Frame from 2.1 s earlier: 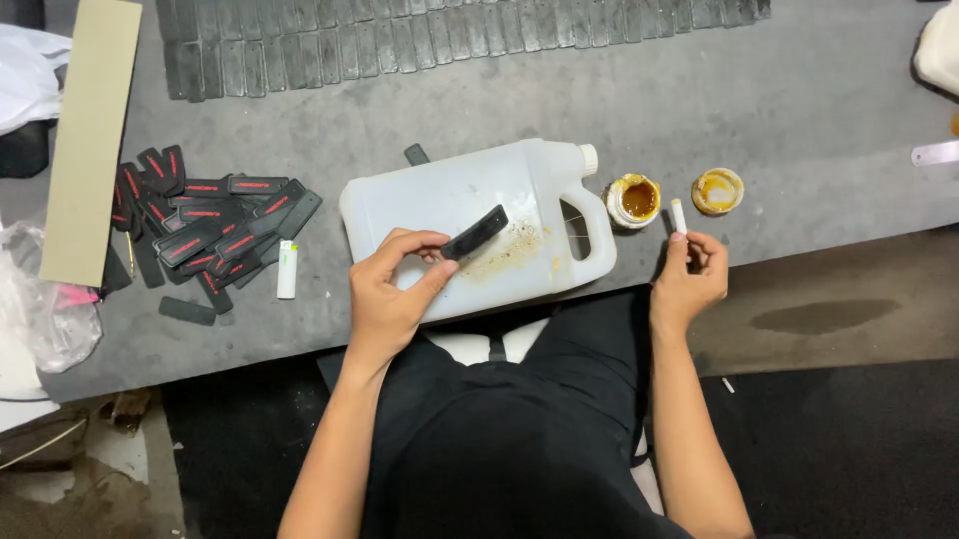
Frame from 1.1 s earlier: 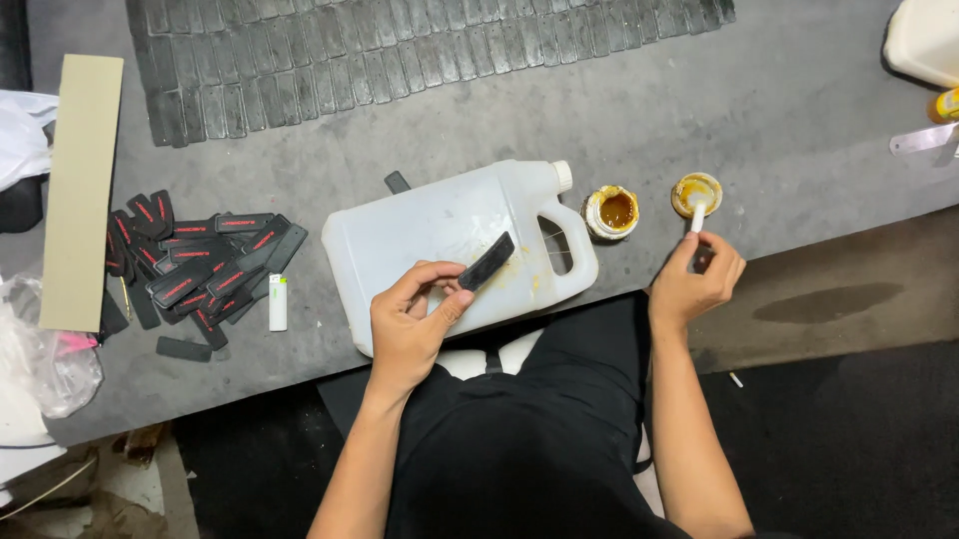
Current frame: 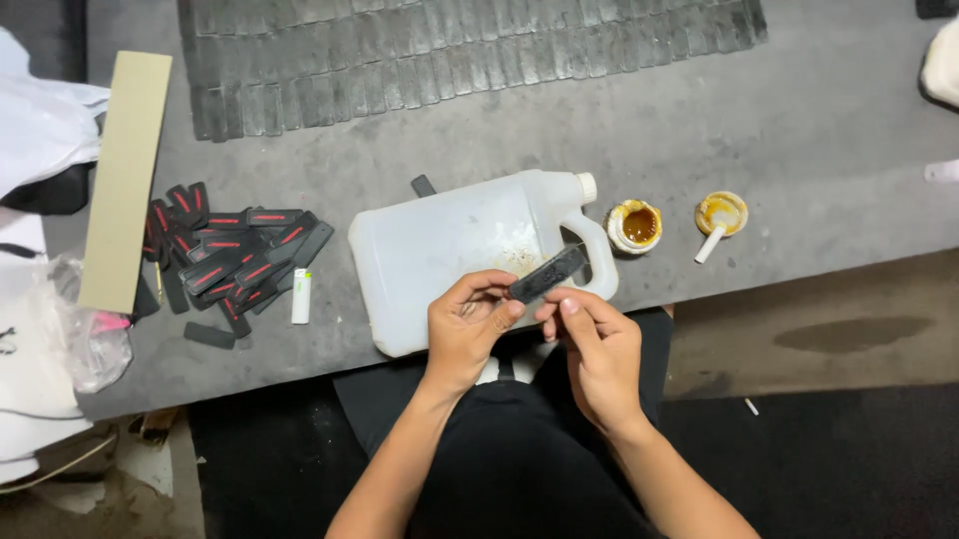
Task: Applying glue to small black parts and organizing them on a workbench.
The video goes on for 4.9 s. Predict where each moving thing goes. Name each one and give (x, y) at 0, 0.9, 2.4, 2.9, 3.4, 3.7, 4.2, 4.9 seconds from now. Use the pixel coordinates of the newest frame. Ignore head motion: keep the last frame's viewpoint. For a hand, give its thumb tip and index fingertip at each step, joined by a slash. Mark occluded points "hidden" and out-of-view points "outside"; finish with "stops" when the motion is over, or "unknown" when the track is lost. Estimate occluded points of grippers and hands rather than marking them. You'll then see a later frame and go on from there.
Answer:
black rectangular tag: (547, 274) (232, 164) (208, 162) stops
white lighter: (301, 295) (279, 294) (313, 301) stops
long beige strip: (124, 181) (124, 181) (124, 181) (124, 181) (124, 181) (124, 181) (105, 172) (107, 182)
pile of black tags with red lettering: (232, 255) (232, 255) (232, 255) (251, 260) (238, 273) (215, 295) (231, 294) (238, 289)
left hand: (524, 302)/(513, 275) (231, 332)/(238, 312) (115, 211)/(120, 192) (209, 221)/(189, 208) (216, 258)/(198, 242) (129, 285)/(119, 259) (95, 288)/(59, 271) (98, 294)/(59, 275)
right hand: (565, 298)/(546, 299) (233, 169)/(238, 175) (208, 155)/(220, 162) (233, 174)/(235, 175) (256, 271)/(248, 238) (217, 248)/(207, 228) (141, 256)/(128, 221) (122, 302)/(103, 257)

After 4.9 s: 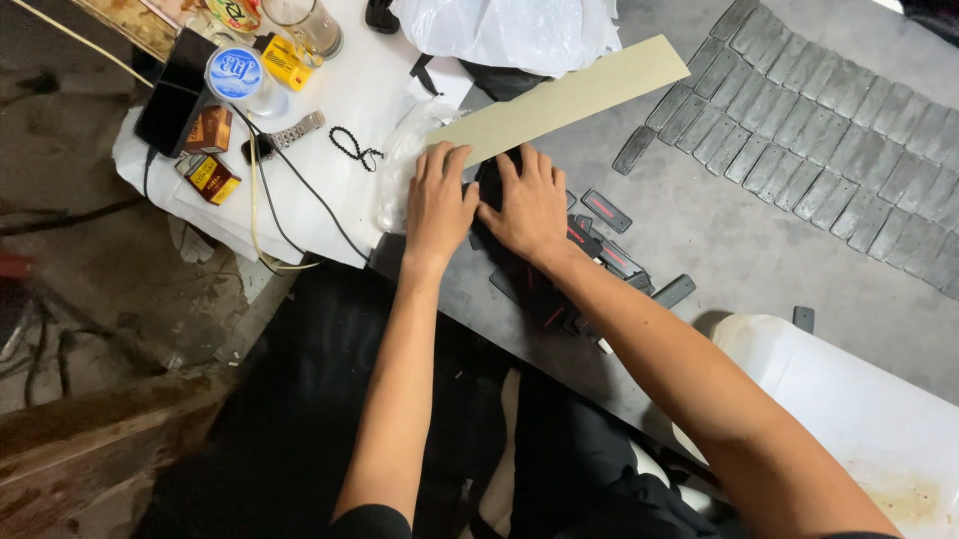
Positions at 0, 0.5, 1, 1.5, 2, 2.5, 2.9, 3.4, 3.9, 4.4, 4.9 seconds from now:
white lighter: (621, 329) (621, 329) (621, 329) (621, 329) (621, 344) (628, 371) (620, 357) hidden hidden hidden hidden
pile of black tags with red lettering: (557, 262) (569, 272) (581, 281) (576, 285) stops
left hand: (473, 185)/(468, 151) (465, 180)/(463, 153) (561, 275)/(543, 232) (584, 290)/(566, 235) (578, 333)/(561, 281) (613, 399)/(620, 380) (595, 396)/(601, 377) (542, 374)/(540, 351) (622, 341)/(622, 329) (650, 325)/(655, 292) (722, 337)/(737, 318)
right hand: (481, 204)/(500, 160) (503, 247)/(508, 211) (604, 215)/(571, 205) (575, 271)/(567, 228) (640, 326)/(628, 318) (647, 353)/(644, 349) (632, 375)/(637, 362) (439, 81)/(456, 30) (752, 357)/(739, 339) outside/(902, 531) outside

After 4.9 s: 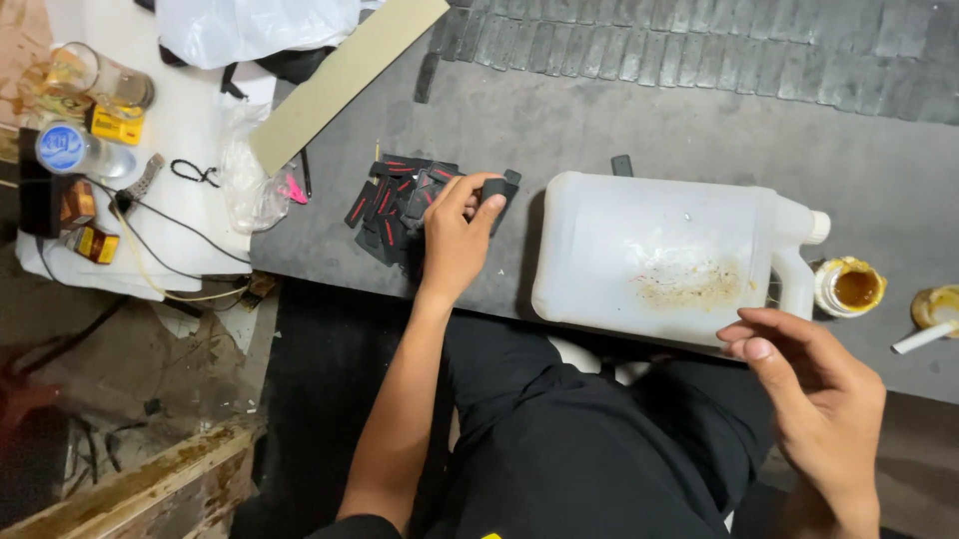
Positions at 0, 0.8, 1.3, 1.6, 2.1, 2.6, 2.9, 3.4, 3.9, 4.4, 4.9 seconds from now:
thin stack of black tags: (496, 196) (694, 244) (678, 238) (668, 238) stops
thick stack of black tags: hidden hidden hidden hidden hidden (409, 246) (409, 246) (437, 254) (402, 270) (397, 261) (424, 245)
black tag with red lettering: hidden hidden hidden hidden (452, 173) (466, 157) (451, 168) (469, 181) stops
left hand: (497, 203)/(500, 181) (684, 253)/(713, 235) (626, 252)/(699, 215) (640, 242)/(644, 196) (417, 251)/(398, 232) (414, 248)/(408, 241) (396, 239)/(395, 232) (425, 254)/(428, 236) (409, 273)/(412, 264) (413, 266)/(408, 256) (443, 252)/(442, 237)
right hand: (752, 341)/(747, 316) (857, 369)/(851, 356) (827, 363)/(823, 348) (760, 319)/(759, 307) (449, 193)/(455, 178) (467, 177)/(472, 169) (448, 176)/(446, 169) (453, 265)/(453, 259) (425, 250)/(455, 227) (472, 238)/(476, 235) (449, 264)/(438, 250)

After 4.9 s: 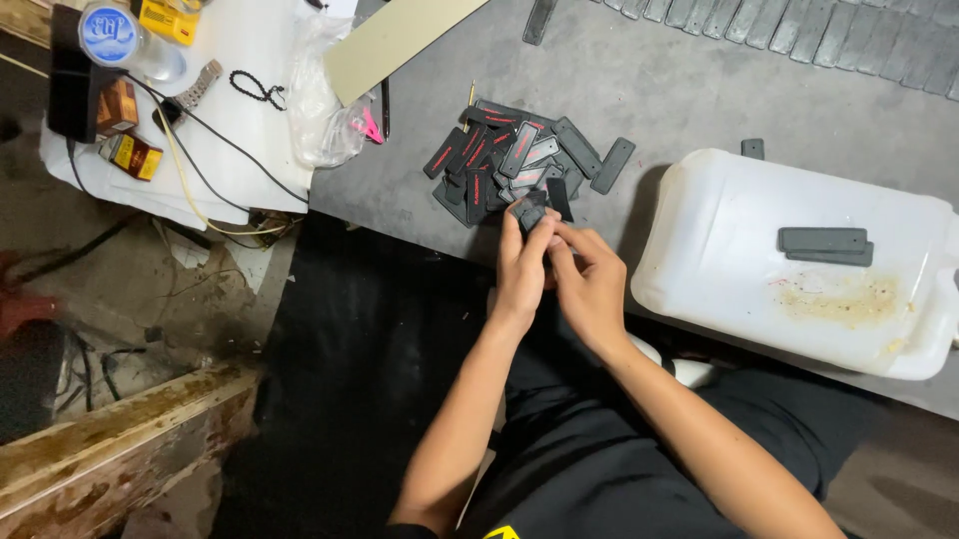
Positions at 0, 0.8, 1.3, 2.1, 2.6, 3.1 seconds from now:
thick stack of black tags: (529, 213) (533, 213) (534, 256) (693, 273) (858, 236) (843, 226)
left hand: (548, 223)/(545, 207) (541, 219)/(547, 197) (558, 261)/(569, 239) (706, 282)/(709, 248) (842, 258)/(851, 223) (811, 239)/(842, 207)
right hand: (558, 239)/(546, 221) (549, 256)/(543, 236) (541, 306)/(543, 228) (692, 319)/(768, 228) (894, 261)/(905, 225) (881, 252)/(895, 208)

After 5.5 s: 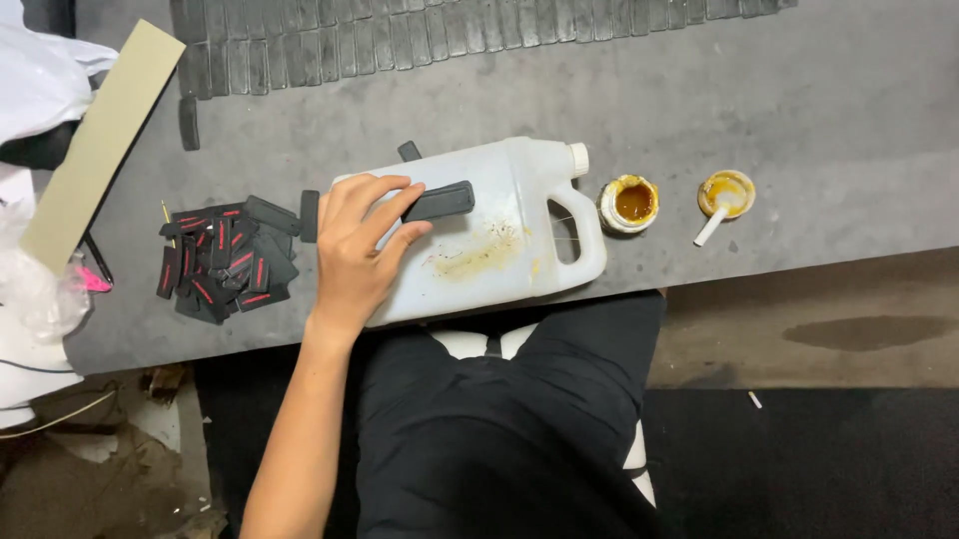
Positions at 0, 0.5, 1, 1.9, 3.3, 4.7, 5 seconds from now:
white glue applicator stick: (710, 226) (710, 226) (710, 226) (658, 212) (726, 182) (466, 248) (465, 238)
black rectangular tag: hidden hidden (461, 250) (453, 244) (445, 247) stops
left hand: (424, 219)/(416, 189) (411, 222)/(400, 196) (454, 262)/(444, 240) (426, 254)/(423, 234) (405, 253)/(414, 241) (423, 266)/(415, 250) (419, 263)/(409, 250)

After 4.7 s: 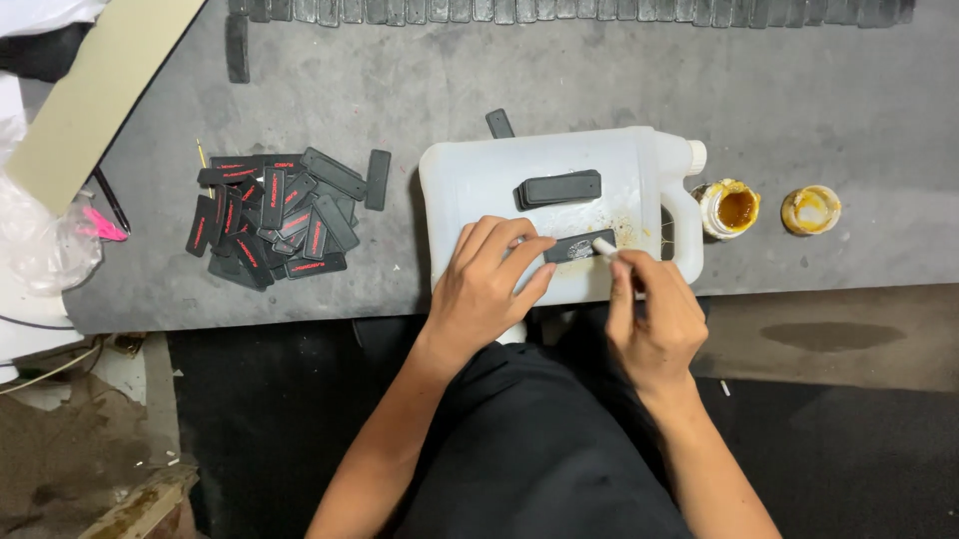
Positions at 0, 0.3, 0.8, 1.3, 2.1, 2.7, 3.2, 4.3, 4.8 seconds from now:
white glue applicator stick: (605, 249) (610, 238) (597, 239) (666, 247) (788, 221) (814, 223) (864, 240) (565, 250) (559, 266)
left hand: (555, 261)/(551, 244) (551, 258)/(545, 243) (552, 259)/(544, 245) (552, 260)/(547, 246) (544, 257)/(554, 238) (543, 257)/(552, 237) (540, 257)/(547, 239) outside unknown
right hand: (611, 263)/(613, 254) (616, 248)/(618, 243) (612, 246)/(612, 241) (693, 247)/(691, 243) (817, 218)/(802, 237) (840, 239)/(840, 227) (878, 260)/(872, 250) (584, 252)/(579, 251) (581, 267)/(572, 268)

